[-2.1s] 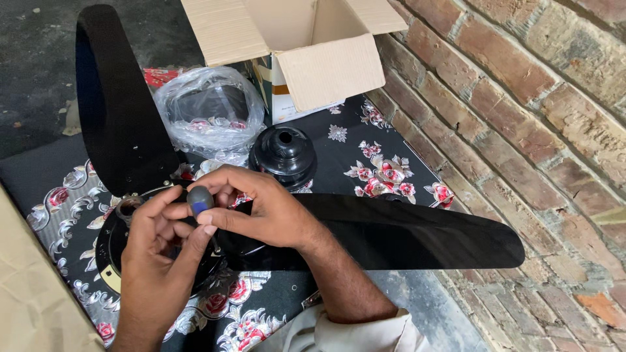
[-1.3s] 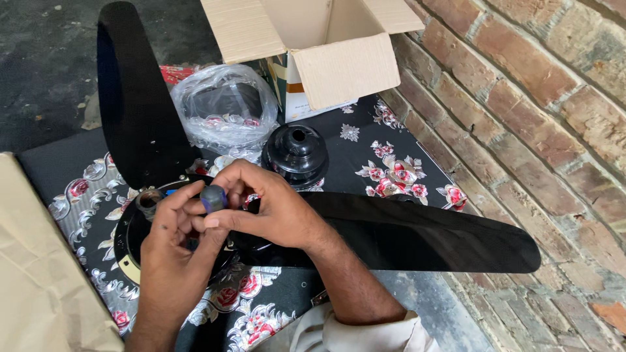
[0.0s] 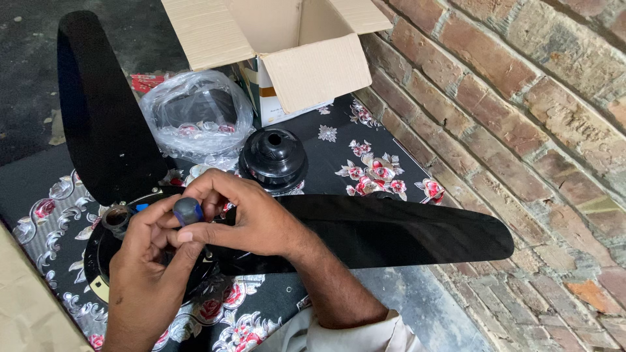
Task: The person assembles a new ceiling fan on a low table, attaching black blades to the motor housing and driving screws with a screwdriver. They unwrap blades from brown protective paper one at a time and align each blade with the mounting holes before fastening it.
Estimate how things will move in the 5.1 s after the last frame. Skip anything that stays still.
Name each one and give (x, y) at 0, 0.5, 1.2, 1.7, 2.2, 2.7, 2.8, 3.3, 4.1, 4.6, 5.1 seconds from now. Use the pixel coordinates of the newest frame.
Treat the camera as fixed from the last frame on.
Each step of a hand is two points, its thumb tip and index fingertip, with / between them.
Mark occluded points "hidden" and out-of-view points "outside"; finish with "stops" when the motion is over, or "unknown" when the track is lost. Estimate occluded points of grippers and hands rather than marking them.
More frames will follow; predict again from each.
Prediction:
blue-handled screwdriver: (190, 215) (193, 215) (190, 217) (187, 217) (183, 220) (182, 219) (183, 220) (182, 221) (139, 245) (120, 312) (115, 328)
left hand: (200, 239)/(180, 200) (197, 238)/(178, 198) (193, 237)/(176, 205) (197, 239)/(180, 205) (197, 239)/(176, 206) (197, 240)/(176, 205) (196, 242)/(174, 204) (196, 243)/(168, 202) (144, 251)/(120, 230) (106, 298)/(109, 296) (82, 326)/(87, 328)
right hand: (187, 238)/(189, 206) (185, 237)/(186, 206) (189, 234)/(174, 201) (188, 236)/(175, 205) (185, 239)/(174, 209) (184, 241)/(175, 211) (183, 241)/(173, 209) (181, 243)/(171, 209) (166, 258)/(149, 218) outside/(160, 335) (163, 348)/(164, 339)

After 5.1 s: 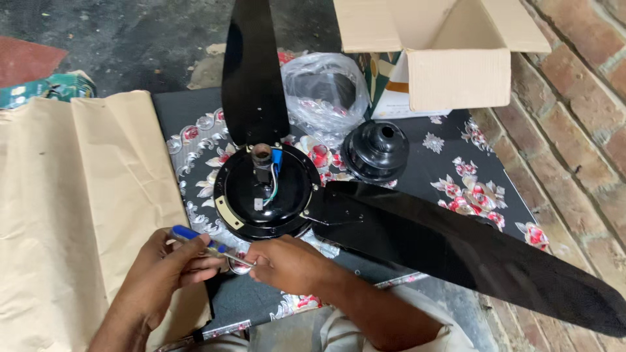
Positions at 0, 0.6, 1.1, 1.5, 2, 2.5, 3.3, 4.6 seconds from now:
blue-handled screwdriver: (213, 247) (238, 274) (243, 280) (245, 279) (245, 273) (245, 270) (253, 265) (253, 265)
left hand: (199, 236)/(197, 239) (223, 276)/(215, 274) (226, 284)/(223, 281) (227, 284)/(221, 280) (225, 270)/(218, 261) (221, 234)/(208, 232) (211, 163)/(191, 163) (236, 137)/(237, 150)
right hand: (253, 275)/(252, 269) (273, 289)/(272, 280) (276, 289)/(274, 281) (281, 284)/(277, 274) (280, 286)/(276, 266) (278, 280)/(285, 262) (287, 255)/(304, 243) (294, 230)/(289, 223)

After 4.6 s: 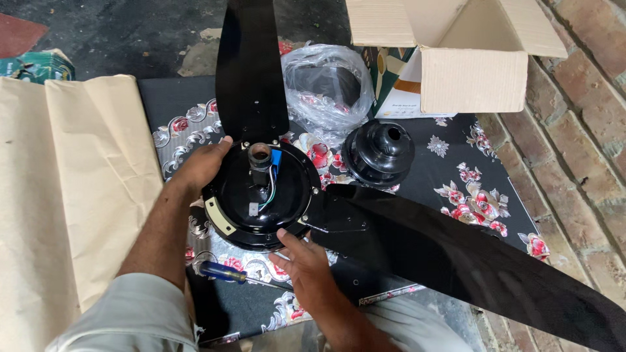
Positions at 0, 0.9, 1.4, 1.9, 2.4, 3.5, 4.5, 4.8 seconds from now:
black ceiling fan with two blades: (261, 193) (261, 193) (261, 193) (246, 226) (250, 224) (256, 189) (262, 198) (263, 196)
left hand: (226, 137)/(228, 151) (233, 139)/(236, 163) (212, 137)/(225, 162) (149, 168)/(201, 188) (116, 216)/(182, 204) (200, 214)/(209, 205) (210, 214)/(210, 204) (211, 213)/(221, 207)
right hand: (285, 242)/(281, 233) (280, 238)/(276, 235) (280, 250)/(277, 239) (316, 255)/(307, 225) (328, 197)/(301, 182) (296, 156)/(289, 151) (295, 171)/(291, 166) (295, 173)/(294, 166)

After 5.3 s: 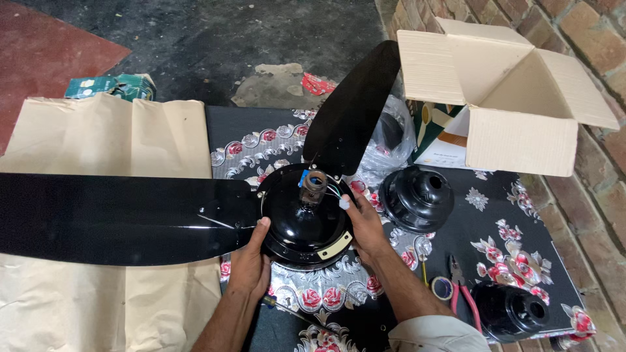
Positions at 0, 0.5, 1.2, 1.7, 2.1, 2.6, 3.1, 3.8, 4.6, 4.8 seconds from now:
left hand: (265, 222)/(266, 214) (267, 219)/(267, 211) (268, 215)/(265, 213) (270, 213)/(262, 210) (266, 212)/(262, 215) (235, 242)/(237, 247) (172, 266)/(136, 266) (219, 253)/(156, 248) (198, 252)/(153, 255) (180, 249)/(141, 255)
right hand: (344, 196)/(342, 190) (346, 195)/(342, 192) (353, 192)/(344, 192) (364, 198)/(354, 202) (358, 201)/(347, 209) (358, 205)/(352, 211) (360, 206)/(351, 214) (360, 208)/(351, 217) (370, 211)/(362, 213) (375, 210)/(382, 226)

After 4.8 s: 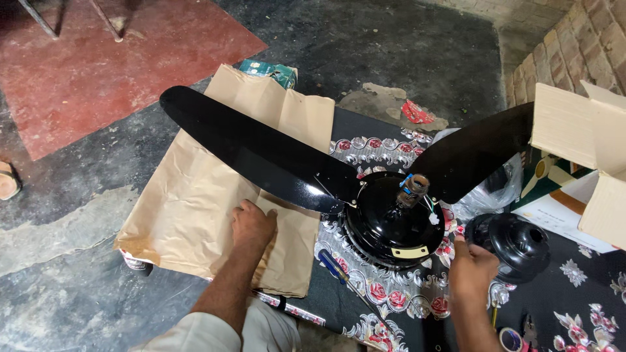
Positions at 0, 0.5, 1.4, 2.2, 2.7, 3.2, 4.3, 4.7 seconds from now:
brown paper blade wrapping: (227, 191) (227, 191) (236, 198) (230, 199) (231, 206) (235, 205) (233, 202) (229, 203)
left hand: (278, 211)/(247, 205) (205, 195)/(183, 189) (163, 196)/(165, 200) (175, 267)/(170, 265) (240, 276)/(219, 258) (240, 287)/(245, 278) (243, 268)/(249, 265) (237, 274)/(244, 267)
right hand: (457, 235)/(459, 254) (310, 258)/(324, 250) (289, 238)/(300, 242) (273, 269)/(285, 258) (287, 261)/(303, 255) (289, 258)/(292, 259) (292, 252)/(293, 248) (288, 251)/(290, 240)

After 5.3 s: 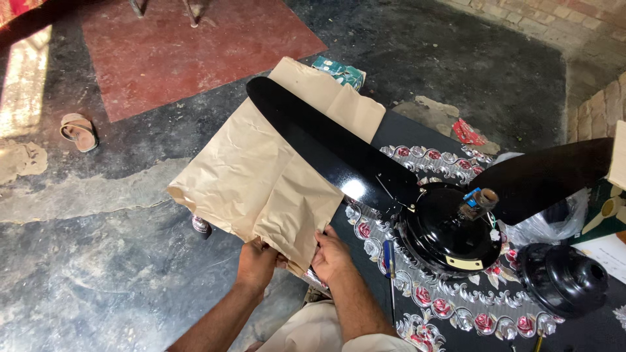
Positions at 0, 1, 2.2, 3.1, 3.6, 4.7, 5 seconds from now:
brown paper blade wrapping: (278, 174) (248, 171) (172, 139) (294, 160) (297, 150) (304, 159) (311, 162)
left hand: (280, 246)/(287, 245) (160, 190)/(162, 195) (65, 201)/(77, 181) (226, 183)/(223, 178) (287, 181)/(291, 176) (362, 234)/(364, 216) (349, 220)/(339, 198)
right hand: (317, 232)/(317, 222) (274, 218)/(273, 208) (216, 179)/(212, 163) (324, 220)/(323, 206) (321, 216)/(318, 204) (373, 192)/(367, 185) (383, 203)/(378, 190)

